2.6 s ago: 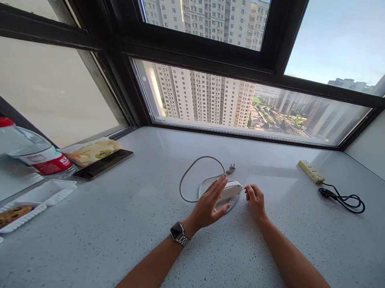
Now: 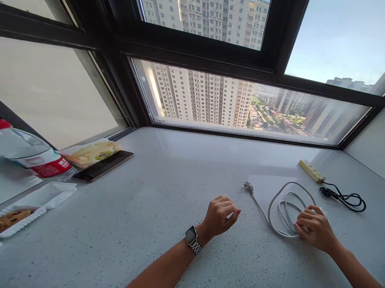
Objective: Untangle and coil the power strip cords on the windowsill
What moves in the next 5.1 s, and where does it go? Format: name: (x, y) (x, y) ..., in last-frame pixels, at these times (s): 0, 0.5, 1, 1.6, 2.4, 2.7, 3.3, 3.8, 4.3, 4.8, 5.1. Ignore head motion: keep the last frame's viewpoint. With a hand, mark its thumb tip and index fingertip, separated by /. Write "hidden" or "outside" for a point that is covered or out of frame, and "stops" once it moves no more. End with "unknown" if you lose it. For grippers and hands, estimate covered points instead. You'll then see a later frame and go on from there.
white power strip with grey cord: (316, 218) hidden hidden (369, 223) hidden hidden (366, 223) stops
yellow power strip with black cord: (312, 170) (312, 170) (312, 170) (312, 170) (299, 163) (296, 160) stops
left hand: (238, 209)/(234, 217) (238, 207)/(232, 216) (239, 208)/(229, 220) (239, 209)/(228, 220) (240, 211)/(228, 222) (240, 211)/(229, 222) (240, 210)/(227, 222) (241, 211)/(228, 222) (243, 211)/(243, 205) (243, 211)/(242, 203) (241, 203)/(243, 195)

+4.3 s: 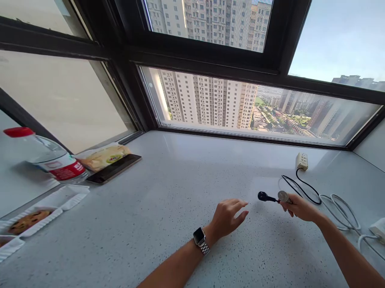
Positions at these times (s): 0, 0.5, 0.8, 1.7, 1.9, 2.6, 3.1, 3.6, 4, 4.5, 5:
white power strip with grey cord: (379, 230) (381, 231) (383, 231) outside outside outside outside outside outside outside outside
yellow power strip with black cord: (302, 162) (302, 161) (303, 161) (304, 162) (304, 162) (312, 167) (310, 168) (312, 168) (314, 168) (314, 166) (311, 166)
left hand: (248, 214)/(247, 208) (247, 214)/(247, 206) (246, 206)/(248, 198) (236, 184)/(230, 188) (192, 175)/(187, 166) (172, 179)/(168, 176) (184, 182)/(175, 181) (209, 170)/(195, 151) (225, 184)/(217, 161) (286, 178)/(272, 183) (298, 151)/(291, 157)
right hand: (280, 200)/(283, 207) (252, 201)/(246, 196) (251, 199)/(245, 192) (239, 222)/(240, 201) (260, 212)/(258, 211) (307, 191)/(308, 196) (278, 206)/(280, 186) (270, 211)/(278, 219) (272, 212)/(280, 218) (298, 186)/(297, 182) (263, 190)/(257, 186)

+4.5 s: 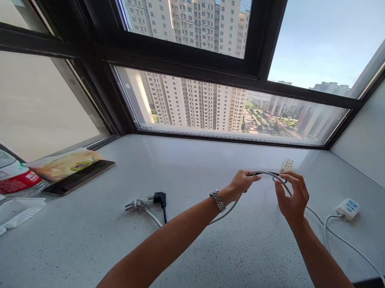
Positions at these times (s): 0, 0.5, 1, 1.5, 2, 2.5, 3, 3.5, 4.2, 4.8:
white power strip with grey cord: (348, 209) (351, 211) (352, 213) (346, 209) (347, 211) (336, 209) (341, 208) (339, 207) (333, 205) (323, 202)
yellow power strip with black cord: (287, 166) (284, 166) (278, 165) (270, 168) (265, 172) (268, 173) (274, 175) (274, 176) (271, 179) (267, 184)
left hand: (265, 178)/(252, 183) (274, 152)/(267, 157) (255, 131)/(244, 132) (229, 171)/(210, 172) (231, 196)/(212, 206) (222, 192)/(215, 200) (212, 179)/(209, 184) (214, 182)/(212, 182) (232, 214)/(232, 190) (239, 227)/(239, 212)
right hand: (275, 185)/(274, 181) (241, 191)/(238, 187) (271, 236)/(272, 253) (322, 265)/(339, 276) (269, 154)/(274, 160) (242, 172)/(240, 181) (255, 197)/(250, 196) (244, 207)/(246, 206) (255, 207)/(259, 220) (256, 210)/(256, 230)

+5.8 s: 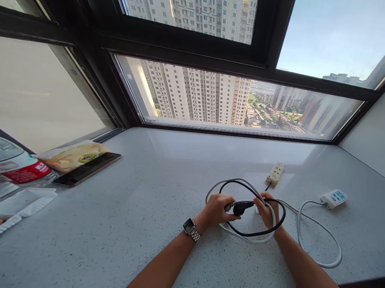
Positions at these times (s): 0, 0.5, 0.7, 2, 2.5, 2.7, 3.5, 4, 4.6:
left hand: (241, 218)/(235, 207) (244, 213)/(237, 209) (242, 211)/(236, 207) (245, 218)/(239, 205) (241, 214)/(241, 196) (238, 208)/(238, 194) (228, 200)/(227, 192) (231, 205)/(231, 196) (213, 190)/(212, 186)
right hand: (254, 198)/(256, 203) (259, 190)/(264, 190) (261, 189)/(267, 186) (261, 188)/(265, 196) (260, 189)/(263, 193) (258, 189)/(261, 191) (264, 186)/(267, 187) (258, 191)/(257, 196) (262, 187)/(263, 193)

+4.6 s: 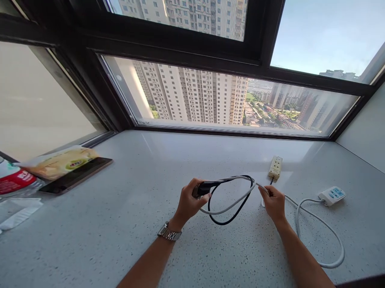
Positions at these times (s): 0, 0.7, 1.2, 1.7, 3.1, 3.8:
left hand: (209, 192)/(207, 188) (222, 201)/(223, 192) (215, 195)/(213, 191) (200, 192)/(200, 189) (228, 203)/(225, 212) (232, 204)/(231, 208)
right hand: (260, 187)/(260, 193) (262, 205)/(259, 204) (225, 219)/(231, 224) (236, 211)/(243, 217) (298, 187)/(312, 186) (316, 192)/(336, 193)

